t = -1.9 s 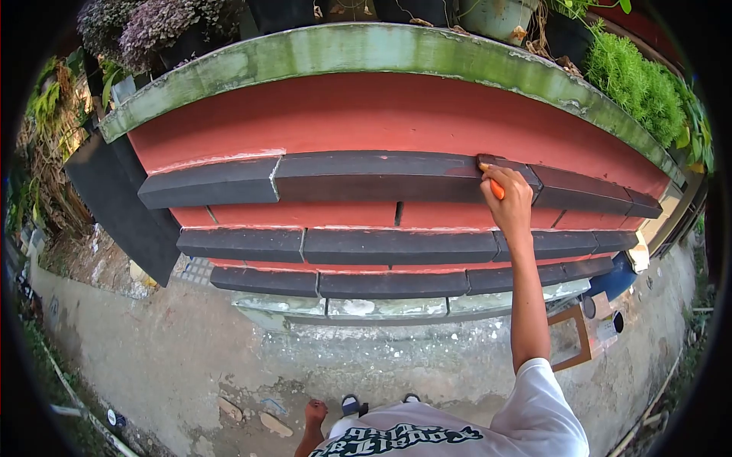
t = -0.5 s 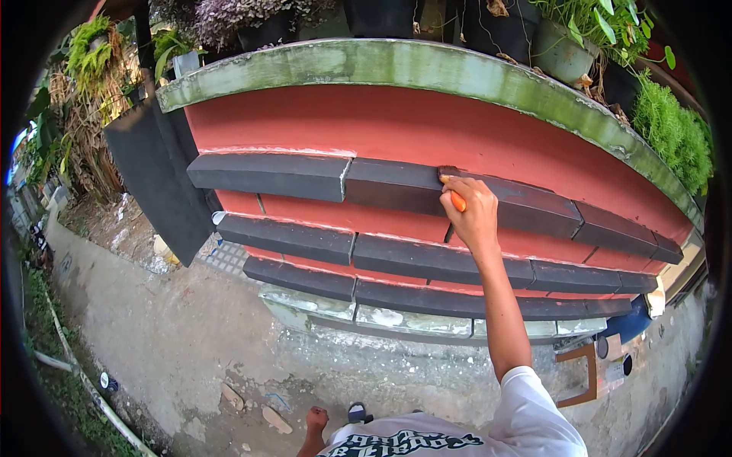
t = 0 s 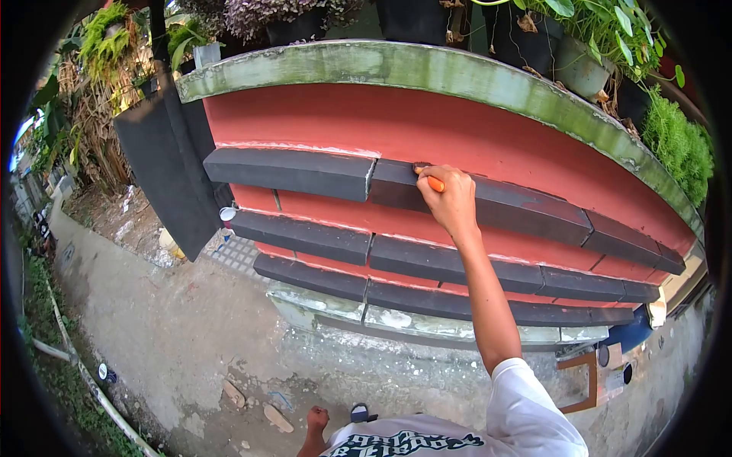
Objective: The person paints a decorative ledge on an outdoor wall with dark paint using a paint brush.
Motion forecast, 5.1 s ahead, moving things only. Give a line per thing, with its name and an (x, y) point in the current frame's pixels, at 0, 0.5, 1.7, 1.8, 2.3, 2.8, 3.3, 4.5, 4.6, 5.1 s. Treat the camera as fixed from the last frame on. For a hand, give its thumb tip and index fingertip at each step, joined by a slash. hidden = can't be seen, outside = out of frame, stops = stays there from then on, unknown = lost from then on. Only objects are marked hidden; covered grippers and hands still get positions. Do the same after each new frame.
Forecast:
paint brush with orange-tipped handle: (427, 176) (393, 164) (406, 156) (388, 151) (424, 152) (425, 151) (529, 170) (561, 187) (579, 191) (572, 189)
left hand: (325, 409)/(324, 411) (320, 412)/(320, 414) (317, 410)/(317, 412) (316, 412)/(316, 413) (316, 412)/(315, 413) (319, 406)/(319, 408) (320, 407)/(320, 409) (350, 405)/(348, 405) (353, 407)/(351, 406) (374, 411)/(371, 412)
right hand: (425, 179)/(427, 174) (391, 165)/(391, 161) (404, 156)/(406, 155) (385, 152)/(387, 151) (419, 146)/(425, 146) (435, 133)/(432, 144) (544, 152)/(538, 164) (571, 176)/(569, 184) (588, 177)/(584, 186) (585, 178)/(583, 187)

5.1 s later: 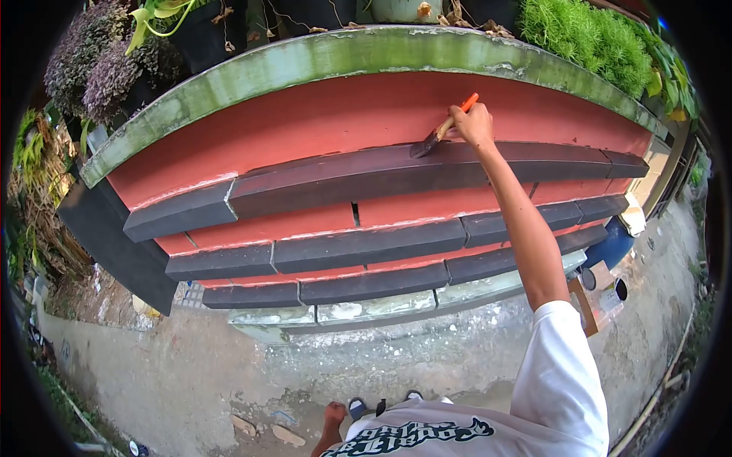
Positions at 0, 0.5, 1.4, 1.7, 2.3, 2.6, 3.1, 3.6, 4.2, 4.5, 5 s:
paint brush with orange-tipped handle: (444, 127) (471, 131) (508, 124) (504, 126) (488, 127) (514, 127) (506, 131) (282, 155) (241, 169) (237, 162) (246, 164)
left hand: (344, 406)/(343, 407) (353, 398)/(353, 401) (359, 400)/(358, 400) (361, 400)/(360, 400) (361, 399)/(361, 400) (360, 399)/(360, 399) (349, 399)/(348, 400) (312, 403)/(313, 405) (286, 403)/(287, 404) (282, 403)/(282, 402) (280, 402)/(282, 405)
right hand: (455, 108)/(459, 119) (482, 111)/(481, 122) (519, 108)/(513, 115) (514, 108)/(511, 120) (501, 111)/(499, 120) (522, 110)/(518, 120) (516, 114)/(512, 121) (279, 138)/(290, 142) (243, 152)/(249, 153) (237, 147)/(244, 149) (246, 151)/(252, 153)

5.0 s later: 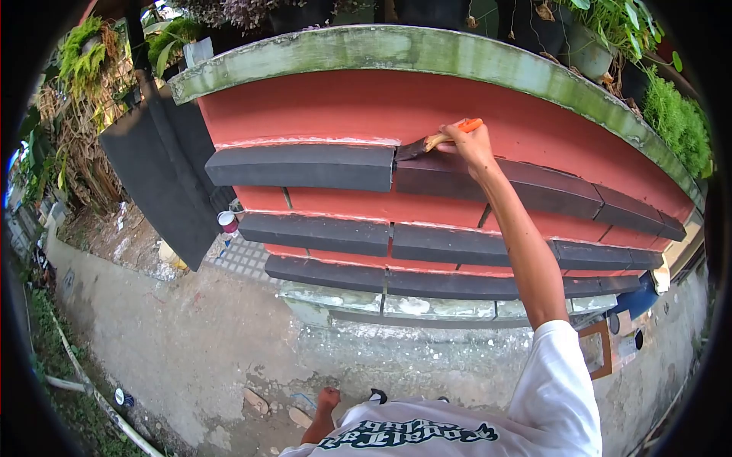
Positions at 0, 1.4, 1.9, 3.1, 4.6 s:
paint brush with orange-tipped handle: (438, 138) (511, 144) (488, 150) (569, 166) (602, 183)
left hand: (337, 390)/(338, 393) (337, 390)/(337, 390) (342, 388)/(343, 391) (364, 387)/(363, 387) (419, 391)/(418, 393)
right hand: (444, 126)/(447, 130) (516, 131)/(517, 135) (495, 138)/(497, 140) (576, 157)/(575, 160) (610, 173)/(609, 175)

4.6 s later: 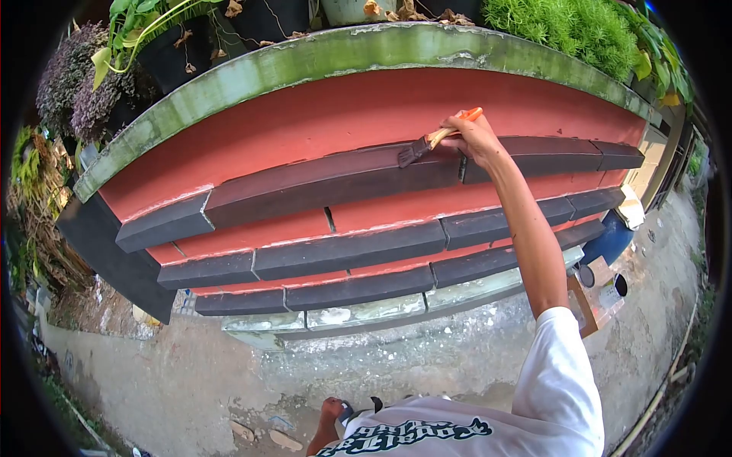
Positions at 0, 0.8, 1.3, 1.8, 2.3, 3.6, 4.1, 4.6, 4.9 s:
paint brush with orange-tipped handle: (439, 136) (460, 137) (342, 147) (453, 128) (270, 188) (245, 178) (245, 167) (240, 158) (226, 170)
left hand: (341, 401)/(342, 402) (337, 399)/(337, 400) (319, 396)/(320, 398) (310, 412)/(312, 414) (303, 409)/(305, 411) (271, 409)/(274, 412) stops
right hand: (448, 119)/(449, 122) (468, 122)/(470, 125) (346, 130)/(354, 133) (453, 110)/(458, 115) (269, 184)/(275, 183) (238, 162)/(251, 173) (242, 148)/(252, 157) (237, 142)/(245, 148) (226, 154)/(234, 158)

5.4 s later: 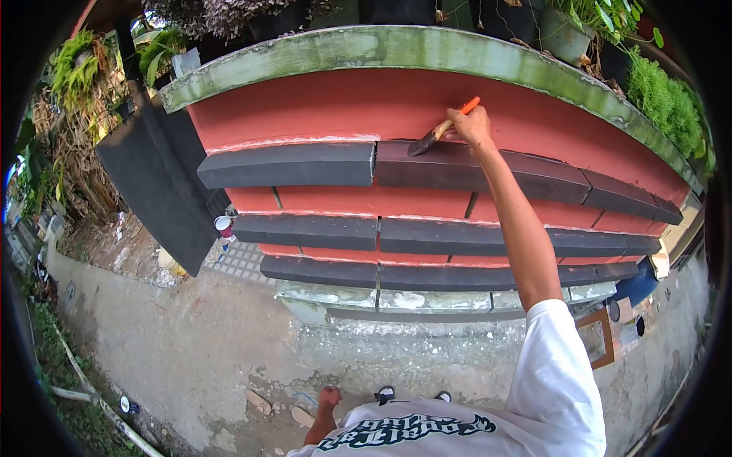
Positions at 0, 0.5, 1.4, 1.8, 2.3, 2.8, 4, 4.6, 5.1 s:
paint brush with orange-tipped handle: (444, 127) (573, 152) (428, 126) (421, 135) (536, 147) (602, 164) (573, 213) (577, 209) (569, 222)
left hand: (339, 390)/(340, 392) (340, 390)/(340, 391) (368, 397)/(367, 398) (375, 384)/(376, 385) (381, 377)/(380, 378) (397, 379)/(396, 380) (391, 381)/(390, 382) (390, 381)/(390, 382) (400, 380)/(399, 382)
right hand: (450, 112)/(451, 119) (577, 138)/(579, 144) (433, 112)/(433, 120) (426, 124)/(428, 129) (540, 137)/(541, 140) (606, 155)/(607, 158) (574, 219)/(575, 211) (576, 216)/(578, 208) (569, 228)/(571, 220)

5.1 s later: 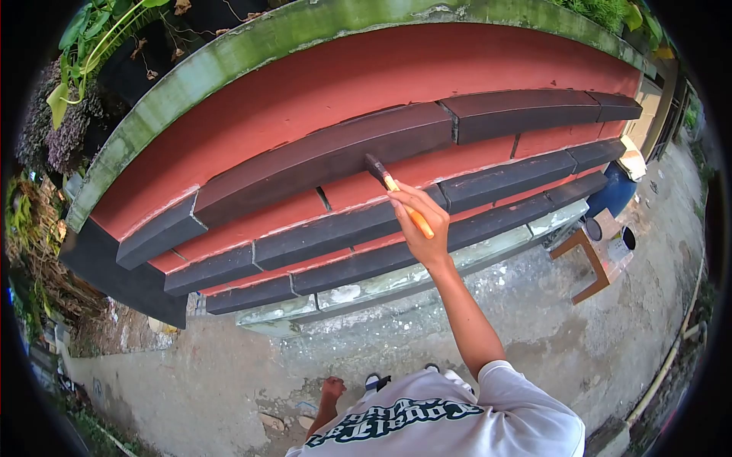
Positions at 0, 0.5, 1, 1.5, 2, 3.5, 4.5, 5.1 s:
paint brush with orange-tipped handle: (397, 192) (414, 188) (329, 216) (258, 238) (226, 250) (212, 252) (268, 227) (327, 195)
left hand: (341, 380)/(342, 381) (344, 385)/(345, 386) (328, 395)/(331, 396) (305, 393)/(308, 394) (294, 399)/(296, 400) (288, 401)/(291, 402) (295, 393)/(297, 394) (314, 397)/(317, 398)
right hand: (401, 200)/(398, 189) (410, 197)/(408, 184) (331, 228)/(325, 217) (257, 248)/(252, 238) (227, 258)/(222, 250) (213, 259)/(207, 252) (266, 231)/(262, 221) (326, 201)/(323, 192)

